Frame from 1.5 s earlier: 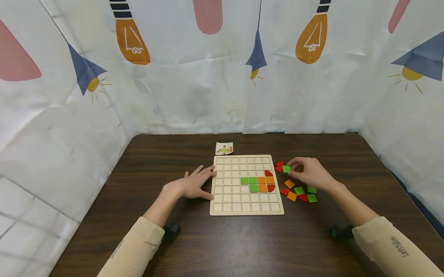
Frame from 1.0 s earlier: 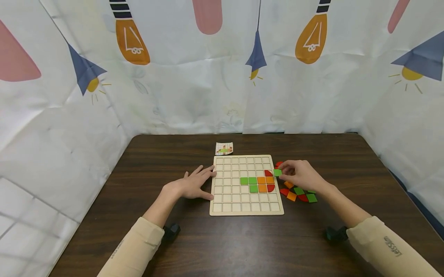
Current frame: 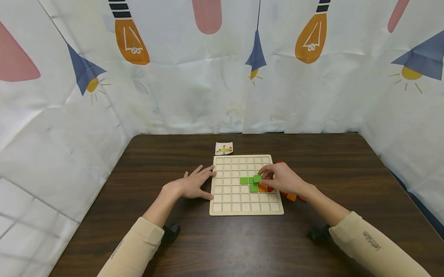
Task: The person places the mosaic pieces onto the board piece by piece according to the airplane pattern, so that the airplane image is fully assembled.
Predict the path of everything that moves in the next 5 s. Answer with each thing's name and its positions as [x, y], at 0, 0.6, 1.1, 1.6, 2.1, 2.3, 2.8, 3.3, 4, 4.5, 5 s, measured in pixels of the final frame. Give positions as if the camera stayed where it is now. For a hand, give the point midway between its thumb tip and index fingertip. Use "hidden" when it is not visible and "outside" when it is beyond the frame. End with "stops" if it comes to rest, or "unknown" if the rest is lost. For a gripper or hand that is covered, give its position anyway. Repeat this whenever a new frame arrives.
green square tile: [257, 178] [248, 183] [246, 187] stops
right hand: [253, 182] [243, 186] [240, 191] [240, 190] [253, 183] [253, 185] [242, 190] [245, 188] [277, 182] [296, 183] [308, 188]

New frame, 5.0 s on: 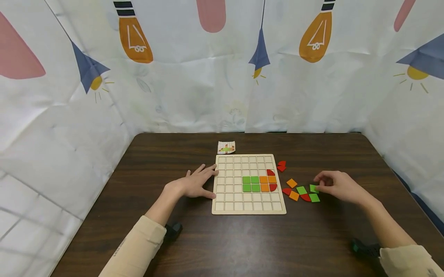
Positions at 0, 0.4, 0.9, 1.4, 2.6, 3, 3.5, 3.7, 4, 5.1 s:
green square tile: [314, 189] [314, 188] [312, 186] [311, 185] [285, 175] [274, 174] [258, 176] [254, 177] [248, 177] [240, 179]
right hand: [311, 188] [312, 191] [310, 189] [308, 189] [282, 179] [269, 178] [253, 178] [248, 179] [242, 179] [233, 182]

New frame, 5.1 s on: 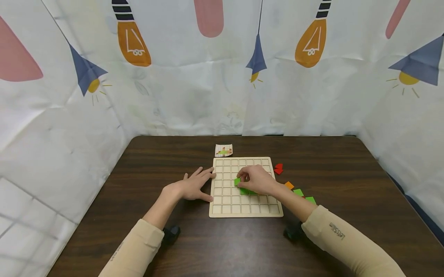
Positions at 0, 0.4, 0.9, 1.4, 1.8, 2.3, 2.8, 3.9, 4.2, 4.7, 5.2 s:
green square tile: [311, 200] [311, 200] [311, 200] [311, 200] [311, 200] [311, 200] [311, 200] [311, 200] [311, 202] [311, 200] [304, 191]
right hand: [231, 185] [229, 184] [228, 185] [232, 184] [243, 182] [264, 183] [282, 185] [308, 205] [307, 205] [307, 203] [301, 195]

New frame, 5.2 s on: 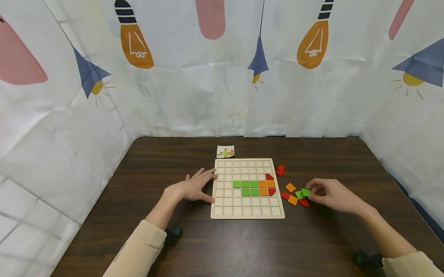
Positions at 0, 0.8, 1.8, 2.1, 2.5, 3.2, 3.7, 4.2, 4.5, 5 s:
green square tile: [306, 192] [282, 186] [260, 186] [253, 186] [245, 188] [240, 190] stops
right hand: [303, 196] [278, 190] [256, 189] [248, 190] [240, 192] [233, 193] [231, 193] [230, 194] [233, 193] [251, 190]

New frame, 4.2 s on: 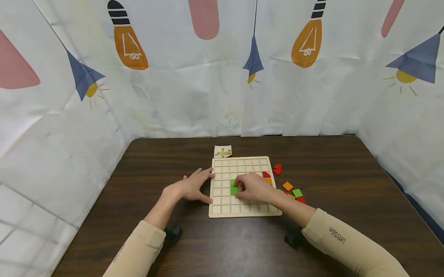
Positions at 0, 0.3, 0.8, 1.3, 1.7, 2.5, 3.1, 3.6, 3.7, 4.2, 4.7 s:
green square tile: [297, 193] [297, 193] [297, 193] [297, 193] [297, 193] [296, 190] [296, 188] [296, 187] [296, 186] [289, 183] [276, 180]
right hand: [228, 194] [231, 193] [248, 189] [273, 184] [285, 185] [292, 191] [293, 191] [294, 191] [294, 190] [286, 186] [273, 184]

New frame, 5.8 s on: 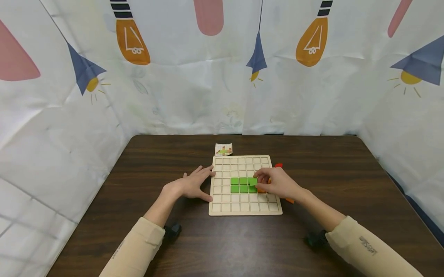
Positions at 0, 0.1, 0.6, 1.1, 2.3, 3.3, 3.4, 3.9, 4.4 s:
green square tile: [253, 182] [251, 182] [242, 185] [235, 186] [226, 189] stops
right hand: [249, 185] [247, 185] [237, 188] [230, 190] [220, 191] [234, 185] [239, 183] [258, 175] [272, 170]

